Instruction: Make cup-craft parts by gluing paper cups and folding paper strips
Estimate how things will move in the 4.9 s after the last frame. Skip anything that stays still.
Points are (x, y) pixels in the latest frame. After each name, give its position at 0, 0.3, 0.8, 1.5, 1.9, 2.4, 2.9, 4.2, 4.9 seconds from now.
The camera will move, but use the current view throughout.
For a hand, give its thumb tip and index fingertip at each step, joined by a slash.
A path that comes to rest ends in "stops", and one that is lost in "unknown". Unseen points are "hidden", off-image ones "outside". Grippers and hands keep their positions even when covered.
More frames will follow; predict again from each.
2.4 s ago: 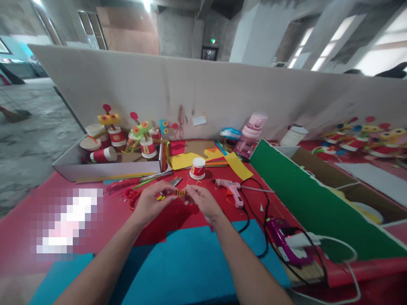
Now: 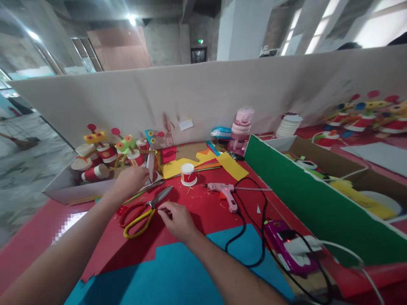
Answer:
green paper strip: hidden hidden hidden hidden hidden (155, 176) (161, 236) (171, 202) (157, 221)
left hand: (149, 174)/(148, 178) (144, 188)/(144, 190) (154, 182)/(152, 184) (156, 264)/(165, 262) (158, 183)/(160, 184) (149, 184)/(150, 183) (168, 210)/(166, 209) (156, 219)/(155, 228) (142, 236)/(142, 242)
right hand: (160, 212)/(157, 212) (162, 210)/(158, 213) (163, 208)/(160, 212) (172, 197)/(172, 200) (172, 198)/(170, 201) (172, 197)/(171, 201) (175, 192)/(168, 193) (187, 186)/(190, 194) (164, 216)/(164, 214)

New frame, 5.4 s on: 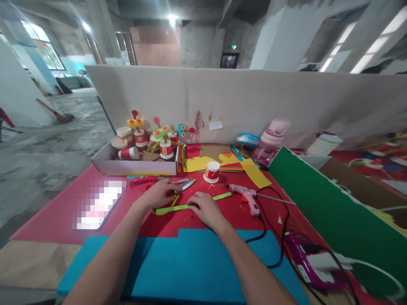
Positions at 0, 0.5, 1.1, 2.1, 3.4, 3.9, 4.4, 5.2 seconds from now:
green paper strip: (192, 204) (196, 205) (195, 203) (200, 206) (219, 190) (207, 187) (206, 234) (222, 243)
yellow paper strip: (149, 175) (157, 178) (168, 183) (176, 204) (160, 177) (183, 175) (184, 194) (173, 198)
yellow-handled scissors: (176, 191) (176, 191) (176, 191) (176, 191) (166, 182) (156, 186) stops
left hand: (174, 196)/(180, 193) (147, 172)/(148, 175) (176, 184)/(177, 184) (182, 180)/(179, 182) (159, 186)/(163, 174) (193, 175)/(192, 180) (198, 192)/(196, 200) (182, 178)/(184, 183)
right hand: (189, 206)/(188, 206) (189, 206)/(188, 205) (194, 191)/(192, 187) (188, 207)/(192, 203) (210, 182)/(208, 187) (204, 184)/(201, 191) (201, 184)/(195, 192) (200, 187)/(202, 189)

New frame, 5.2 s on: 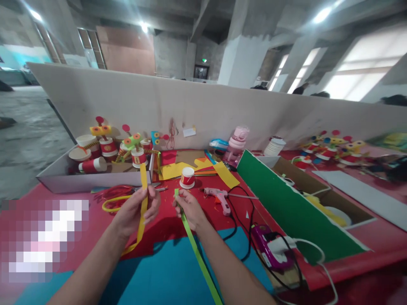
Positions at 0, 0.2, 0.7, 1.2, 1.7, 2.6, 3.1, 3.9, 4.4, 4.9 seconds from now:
yellow paper strip: (143, 212) (153, 207) (160, 224) (157, 225) (133, 256) (133, 267) stops
pink hot glue gun: (219, 197) (219, 197) (219, 197) (219, 197) (216, 195) (212, 189) (191, 199) stops
left hand: (153, 189)/(156, 194) (156, 188)/(164, 195) (170, 199)/(169, 203) (165, 200)/(162, 197) (167, 200)/(169, 199) (169, 201)/(166, 206) stops
right hand: (175, 195)/(177, 197) (175, 195)/(175, 198) (180, 190)/(181, 193) (180, 195)/(182, 195) (219, 203)/(224, 197) (214, 190)/(210, 194) (192, 208)/(193, 199) stops

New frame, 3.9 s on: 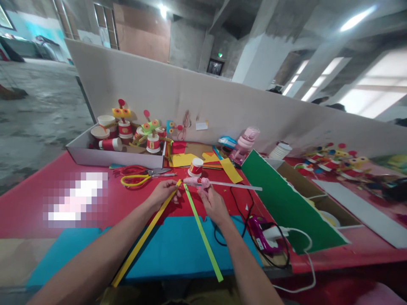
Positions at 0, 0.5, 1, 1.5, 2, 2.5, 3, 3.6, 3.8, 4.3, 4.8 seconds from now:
green paper strip: (203, 232) (203, 232) (203, 232) (203, 232) (203, 232) (203, 232) (199, 226) (196, 223) (198, 223) (190, 224) (189, 225)
yellow paper strip: (147, 232) (146, 232) (146, 231) (147, 230) (146, 229) (146, 228) (147, 226) (154, 219) (155, 220) (158, 223) (159, 224)
pink hot glue gun: (199, 184) (199, 184) (199, 184) (206, 183) (221, 184) (217, 183) (225, 187) stops
left hand: (181, 186)/(179, 187) (182, 185)/(180, 187) (182, 186)/(180, 187) (182, 186)/(179, 188) (181, 184)/(180, 186) (180, 183)/(178, 185) (176, 178)/(174, 179) (179, 180)/(175, 183) (180, 182)/(176, 184) (182, 186)/(179, 186) (184, 186)/(181, 185)
right hand: (200, 190)/(201, 185) (201, 190)/(202, 186) (200, 191)/(200, 187) (203, 189)/(203, 189) (223, 186)/(223, 195) (208, 183)/(211, 187) (183, 182)/(189, 185) (191, 176)/(181, 185) (188, 180)/(188, 185) (183, 182)/(188, 185) (183, 181)/(187, 186)

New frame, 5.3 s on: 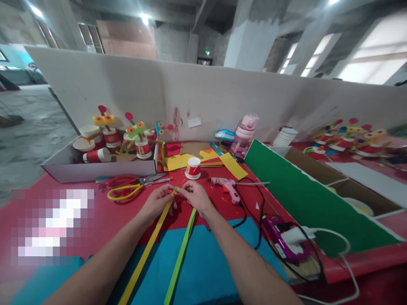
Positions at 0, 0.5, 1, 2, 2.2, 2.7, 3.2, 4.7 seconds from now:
green paper strip: (185, 241) (184, 241) (183, 241) (182, 242) (182, 244) (182, 203) (186, 168) (172, 172)
yellow paper strip: (150, 244) (149, 244) (148, 245) (158, 243) (165, 246) (183, 237) (219, 185) (217, 176)
left hand: (178, 194)/(177, 192) (179, 193)/(178, 192) (179, 194)/(179, 193) (177, 192)/(177, 193) (176, 194)/(176, 197) (156, 175)/(155, 176) (166, 185)/(166, 184) (177, 190)/(174, 195)
right hand: (176, 188)/(183, 191) (177, 187)/(184, 191) (178, 188)/(183, 190) (175, 194)/(178, 194) (174, 196)/(177, 195) (176, 220)/(171, 210) (172, 188)/(171, 184) (174, 190)/(176, 193)

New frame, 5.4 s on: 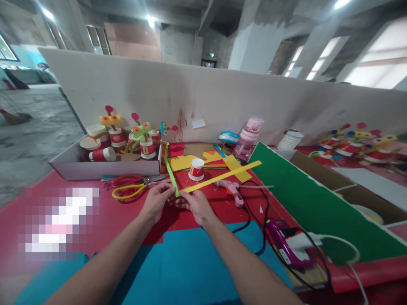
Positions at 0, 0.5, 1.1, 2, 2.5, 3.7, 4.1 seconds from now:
green paper strip: (170, 173) (170, 172) (169, 171) (171, 169) (171, 169) (176, 167) (185, 172)
yellow paper strip: (221, 177) (224, 180) (225, 185) (219, 176) (222, 180) (119, 187) (118, 190)
right hand: (178, 191)/(179, 193) (178, 190)/(178, 191) (178, 191)/(178, 189) (180, 194)/(179, 191) (180, 191)/(181, 193) (183, 184)/(182, 191) (184, 185)/(183, 189)

